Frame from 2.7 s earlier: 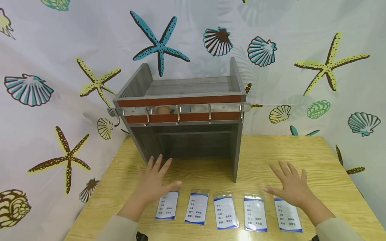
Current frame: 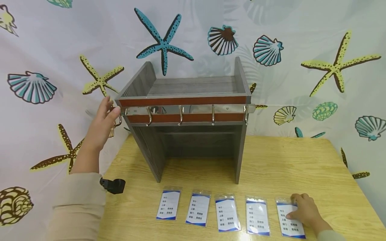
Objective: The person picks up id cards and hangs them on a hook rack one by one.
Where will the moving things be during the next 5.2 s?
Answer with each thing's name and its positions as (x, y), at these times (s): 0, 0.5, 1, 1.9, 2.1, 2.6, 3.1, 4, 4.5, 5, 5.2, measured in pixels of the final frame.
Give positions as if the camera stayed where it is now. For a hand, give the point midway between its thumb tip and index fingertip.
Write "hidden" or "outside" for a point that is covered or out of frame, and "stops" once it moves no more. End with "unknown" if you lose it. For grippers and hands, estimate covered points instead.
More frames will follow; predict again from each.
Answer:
white and blue ID card in clear sleeve: (291, 219) (291, 217) (291, 217) (278, 196) (272, 190) (262, 177) (255, 165) (248, 149) (243, 145) stops
left hand: (112, 102) (115, 96) (119, 95) (120, 93) stops
right hand: (269, 198) (269, 196) (270, 195) (262, 173) (259, 166) (250, 156) (244, 145) (239, 130) (234, 125) stops

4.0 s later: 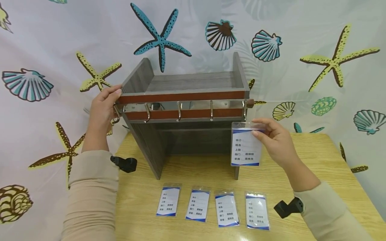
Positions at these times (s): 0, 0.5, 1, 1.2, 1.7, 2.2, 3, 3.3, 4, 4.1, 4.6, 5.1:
white and blue ID card in clear sleeve: (247, 145) (242, 142) (244, 142) (244, 142) (245, 139) (243, 136) stops
right hand: (237, 126) (232, 121) (233, 120) (233, 120) (232, 120) (232, 119) (242, 124) (244, 133) (241, 157) (240, 161) (239, 173) (241, 181)

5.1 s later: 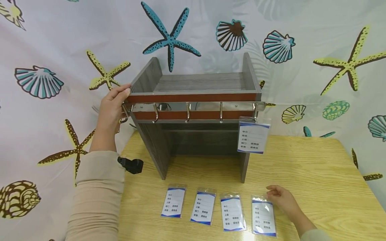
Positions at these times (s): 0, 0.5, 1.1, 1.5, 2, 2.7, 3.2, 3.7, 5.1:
white and blue ID card in clear sleeve: (264, 217) (264, 217) (264, 217) (263, 216) (262, 216) (265, 211) (266, 207) (262, 199) (241, 169)
right hand: (248, 184) (248, 189) (247, 196) (247, 196) (247, 195) (252, 187) (253, 182) (249, 175) (231, 149)

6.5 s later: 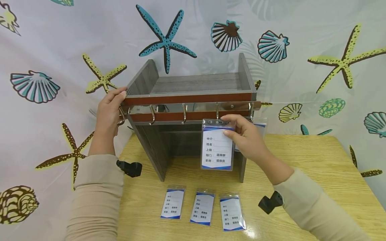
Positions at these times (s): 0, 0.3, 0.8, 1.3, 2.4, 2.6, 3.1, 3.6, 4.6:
white and blue ID card in clear sleeve: (218, 145) (217, 144) (217, 146) (218, 145) (219, 135) stops
right hand: (210, 125) (209, 124) (208, 125) (208, 125) (208, 123) (210, 125) (218, 137) (219, 156) (218, 180)

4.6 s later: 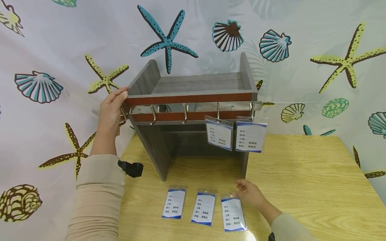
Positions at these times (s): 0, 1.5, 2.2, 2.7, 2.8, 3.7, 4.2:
white and blue ID card in clear sleeve: (233, 214) (232, 214) (234, 210) (236, 205) (236, 204) (223, 189) (212, 180)
right hand: (219, 181) (220, 195) (223, 188) (224, 181) (224, 181) (215, 168) (206, 158)

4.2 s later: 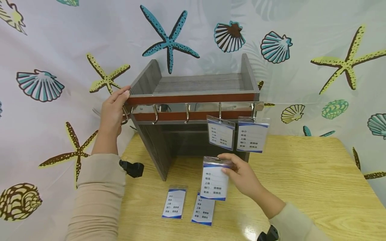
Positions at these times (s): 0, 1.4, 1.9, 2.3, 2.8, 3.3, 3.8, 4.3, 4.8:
white and blue ID card in clear sleeve: (215, 179) (195, 150) (188, 145) (184, 145) (186, 145) (187, 139) (189, 135) stops
right hand: (207, 158) (190, 130) (182, 124) (179, 123) (180, 123) (181, 122) (181, 121) (185, 128) (191, 144)

